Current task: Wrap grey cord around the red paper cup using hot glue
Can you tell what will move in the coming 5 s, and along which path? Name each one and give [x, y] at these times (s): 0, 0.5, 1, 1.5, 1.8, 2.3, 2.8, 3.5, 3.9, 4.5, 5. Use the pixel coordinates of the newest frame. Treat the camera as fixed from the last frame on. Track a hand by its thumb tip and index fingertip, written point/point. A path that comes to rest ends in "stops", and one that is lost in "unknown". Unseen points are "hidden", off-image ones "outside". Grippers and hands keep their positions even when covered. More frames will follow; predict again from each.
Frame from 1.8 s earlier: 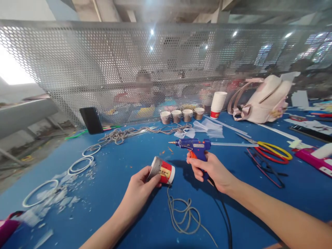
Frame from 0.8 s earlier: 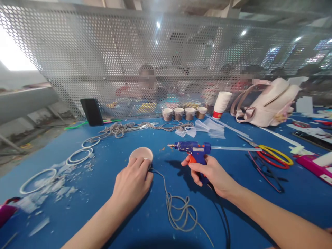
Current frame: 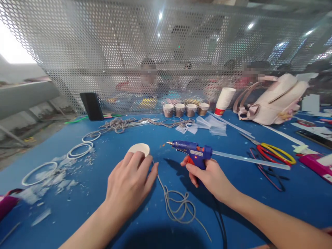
red paper cup with grey cord wrapping: [139, 151] [139, 157] [139, 157] [139, 157] [139, 157] [142, 155] [137, 146] [156, 171] [160, 164] [163, 163] [163, 163]
blue hot glue gun: [195, 152] [196, 151] [187, 159] [188, 160] [190, 159] [192, 154] [202, 149] [188, 155] stops
length of grey cord: [179, 205] [181, 206] [180, 207] [178, 207] [179, 206] [173, 193] stops
left hand: [155, 163]/[149, 163] [168, 178]/[173, 179] [179, 169]/[178, 173] [173, 165]/[170, 175] [176, 165]/[170, 172] [152, 161]/[151, 159] [132, 151]/[134, 155] [153, 169]/[156, 172] [160, 172]/[162, 176] [164, 174]/[163, 170] [161, 176]/[159, 176]
right hand: [186, 163]/[185, 165] [185, 163]/[190, 167] [177, 171]/[187, 185] [178, 171]/[186, 184] [180, 170]/[186, 183] [182, 166]/[183, 170] [192, 157]/[190, 160] [175, 173]/[172, 161] [176, 171]/[175, 160] [176, 173]/[175, 170] [175, 171]/[175, 168]

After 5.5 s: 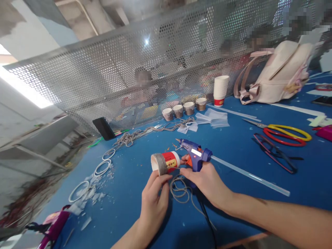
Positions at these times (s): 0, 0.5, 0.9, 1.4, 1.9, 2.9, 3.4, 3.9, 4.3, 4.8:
red paper cup with grey cord wrapping: [165, 163] [163, 162] [162, 170] stops
blue hot glue gun: [196, 153] [197, 150] [193, 155] [189, 166] [189, 174] [189, 177] [189, 179] [189, 181] [190, 175] [190, 176]
left hand: [167, 181]/[174, 181] [166, 180]/[172, 179] [163, 172]/[150, 186] [159, 174]/[157, 178] [157, 177]/[157, 172] [157, 178]/[154, 166] [158, 178]/[156, 165] [157, 178]/[158, 168] stops
right hand: [180, 168]/[182, 160] [184, 160]/[186, 158] [183, 167]/[182, 165] [186, 174]/[192, 180] [185, 181]/[194, 186] [186, 183]/[192, 188] [187, 186]/[191, 189] [187, 187]/[191, 190] [187, 181]/[195, 188] [186, 182]/[194, 189]

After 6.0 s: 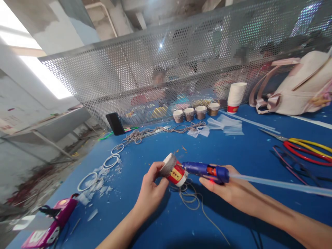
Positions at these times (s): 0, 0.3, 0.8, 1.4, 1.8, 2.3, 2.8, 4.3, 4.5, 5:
red paper cup with grey cord wrapping: [174, 171] [175, 173] [176, 168] [176, 168] [175, 168] [177, 165] [169, 166] [170, 163] [174, 168] [178, 177]
blue hot glue gun: [206, 171] [206, 166] [203, 187] [206, 179] [205, 182] [202, 189] [214, 150] [199, 156] stops
left hand: [165, 178]/[169, 171] [163, 180]/[169, 175] [167, 171]/[170, 175] [167, 172]/[172, 176] [165, 175]/[169, 180] [168, 170]/[172, 174] [161, 161]/[165, 160] [166, 166]/[169, 161] [168, 168]/[173, 163] [174, 173]/[180, 172]
right hand: [201, 177]/[213, 188] [202, 174]/[218, 191] [202, 194]/[206, 197] [202, 185]/[212, 193] [202, 186]/[212, 195] [202, 192]/[205, 197] [206, 155]/[206, 166] [177, 181]/[179, 183] [183, 180]/[182, 185] [184, 181]/[185, 188]

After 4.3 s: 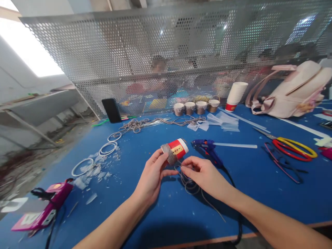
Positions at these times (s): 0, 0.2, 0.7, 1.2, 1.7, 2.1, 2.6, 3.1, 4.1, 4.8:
red paper cup with grey cord wrapping: [175, 151] [178, 155] [182, 163] [188, 182] [187, 177] [186, 176] [184, 173] [184, 169] [185, 170] [185, 174]
length of grey cord: [190, 183] [193, 183] [193, 183] [204, 200] [204, 197] [203, 194] [200, 190] stops
left hand: [171, 153]/[173, 149] [174, 155]/[177, 151] [180, 159]/[184, 159] [185, 168]/[189, 178] [181, 177]/[185, 173] [180, 176]/[184, 173] [179, 169]/[182, 172] [179, 164]/[180, 174] [176, 166]/[182, 169] [179, 170]/[182, 176]
right hand: [181, 167]/[182, 170] [186, 167]/[185, 171] [190, 167]/[190, 173] [190, 163]/[190, 169] [192, 163]/[193, 168] [192, 165]/[192, 169] [189, 165]/[187, 168] [191, 163]/[191, 168] [189, 162]/[192, 166] [188, 164]/[191, 171]

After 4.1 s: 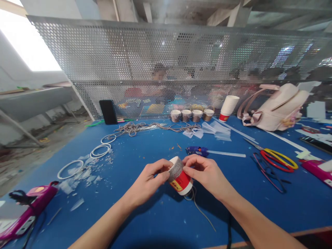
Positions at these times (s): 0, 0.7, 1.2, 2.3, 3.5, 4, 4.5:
red paper cup with grey cord wrapping: [179, 176] [179, 180] [179, 179] [174, 165] [173, 164] [176, 166] [175, 167]
blue hot glue gun: [198, 151] [198, 151] [198, 151] [198, 151] [215, 163] [207, 180] [204, 183]
length of grey cord: [191, 195] [193, 197] [193, 197] [178, 189] [185, 190] stops
left hand: [171, 172]/[176, 176] [173, 176]/[177, 182] [175, 180]/[174, 183] [173, 172]/[171, 176] [171, 169]/[170, 170] [174, 173]/[173, 176] [173, 172]/[171, 177]
right hand: [184, 169]/[187, 173] [182, 171]/[185, 177] [183, 171]/[185, 176] [181, 192]/[177, 187] [205, 168]/[205, 173] [200, 187]/[202, 189] [198, 187]/[202, 191]

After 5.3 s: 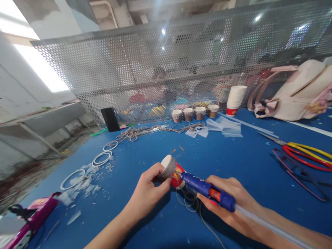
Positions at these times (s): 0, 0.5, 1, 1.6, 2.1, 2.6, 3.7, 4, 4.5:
blue hot glue gun: [208, 190] [210, 186] [209, 190] [211, 182] [212, 181] [212, 176] [205, 161] stops
length of grey cord: [189, 200] [189, 200] [189, 200] [189, 200] [189, 200] [189, 200] [189, 200] [189, 200] [187, 208]
left hand: [171, 179]/[169, 185] [170, 181]/[172, 183] [170, 181]/[172, 183] [169, 181]/[171, 182] [170, 182]/[172, 182] [169, 183]/[171, 182] [170, 178]/[171, 180] [171, 183]/[171, 189] [169, 189]/[172, 196]
right hand: [202, 193]/[209, 199] [203, 192]/[211, 200] [204, 195]/[211, 201] [203, 186]/[214, 197] [203, 187]/[217, 198] [204, 182]/[211, 193] [210, 194]/[213, 191] [178, 192]/[183, 171] [181, 198]/[186, 187]

